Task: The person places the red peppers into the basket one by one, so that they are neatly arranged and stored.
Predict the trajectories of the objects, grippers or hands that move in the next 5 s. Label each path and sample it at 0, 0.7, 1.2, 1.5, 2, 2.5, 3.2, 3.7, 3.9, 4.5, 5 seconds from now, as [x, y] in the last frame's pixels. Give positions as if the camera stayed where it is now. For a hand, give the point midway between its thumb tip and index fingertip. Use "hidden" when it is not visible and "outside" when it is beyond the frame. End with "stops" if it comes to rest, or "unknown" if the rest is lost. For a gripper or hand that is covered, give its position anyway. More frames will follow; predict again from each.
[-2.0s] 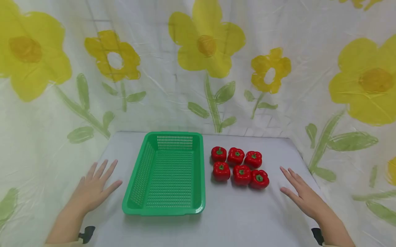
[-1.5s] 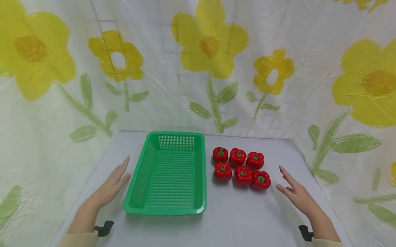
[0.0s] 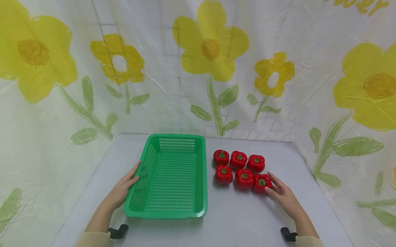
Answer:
red bell pepper: [262, 183] [263, 184] [268, 181] [269, 179] [267, 174] [264, 167] [249, 158] [239, 153] [234, 150] [224, 144] [217, 138]
right hand: [264, 180] [265, 181] [271, 178] [272, 176] [271, 171] [266, 164] [251, 156] [241, 149] [235, 147] [226, 140] [218, 134]

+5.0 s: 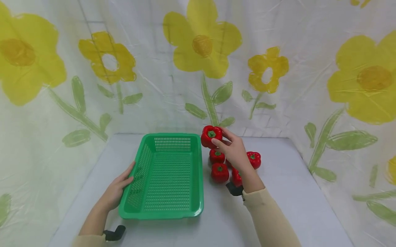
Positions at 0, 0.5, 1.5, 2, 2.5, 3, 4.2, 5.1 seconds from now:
red bell pepper: [212, 137] [203, 135] [179, 136] [172, 138] [167, 145] [163, 149] [161, 153] [160, 153]
right hand: [213, 132] [204, 130] [181, 131] [172, 134] [166, 140] [162, 144] [160, 149] [164, 143]

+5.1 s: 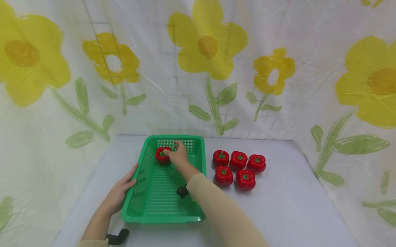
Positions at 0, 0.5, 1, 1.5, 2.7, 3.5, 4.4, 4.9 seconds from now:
right hand: [167, 145] [172, 140] [180, 139] [189, 140] [221, 150] [243, 168] [246, 176] [248, 176]

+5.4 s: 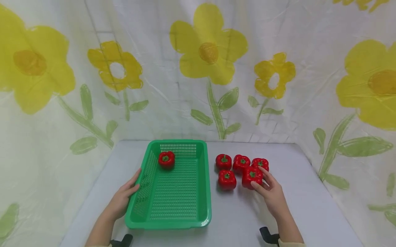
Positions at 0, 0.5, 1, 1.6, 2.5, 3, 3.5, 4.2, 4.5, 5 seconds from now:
red bell pepper: [252, 178] [249, 169] [241, 162] [232, 156] [214, 150] [204, 148] [195, 146] [186, 146] [184, 150] [183, 154]
right hand: [252, 174] [250, 166] [242, 158] [232, 152] [213, 146] [203, 143] [193, 141] [185, 142] [183, 146] [182, 151]

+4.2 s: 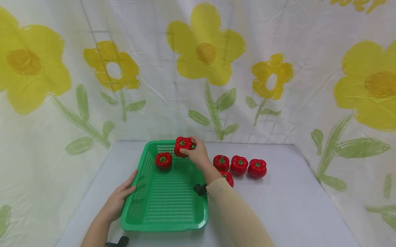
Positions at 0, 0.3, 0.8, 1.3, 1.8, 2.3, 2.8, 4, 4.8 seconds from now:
red bell pepper: [183, 147] [181, 151] [180, 155] [180, 158] stops
right hand: [182, 143] [180, 147] [179, 152] [179, 155] [178, 154] [181, 146] [187, 143] [212, 158] [223, 171]

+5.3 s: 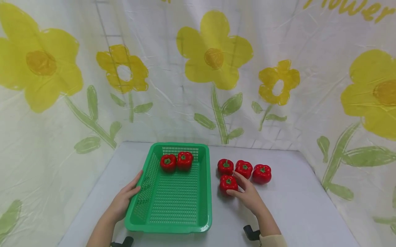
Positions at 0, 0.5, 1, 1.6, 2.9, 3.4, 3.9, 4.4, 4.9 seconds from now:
red bell pepper: [228, 185] [228, 185] [225, 180] [222, 171] [198, 160] [186, 161] [175, 163] [168, 164] [166, 173]
right hand: [227, 181] [227, 183] [225, 179] [221, 169] [196, 158] [184, 158] [173, 160] [166, 162] [163, 172]

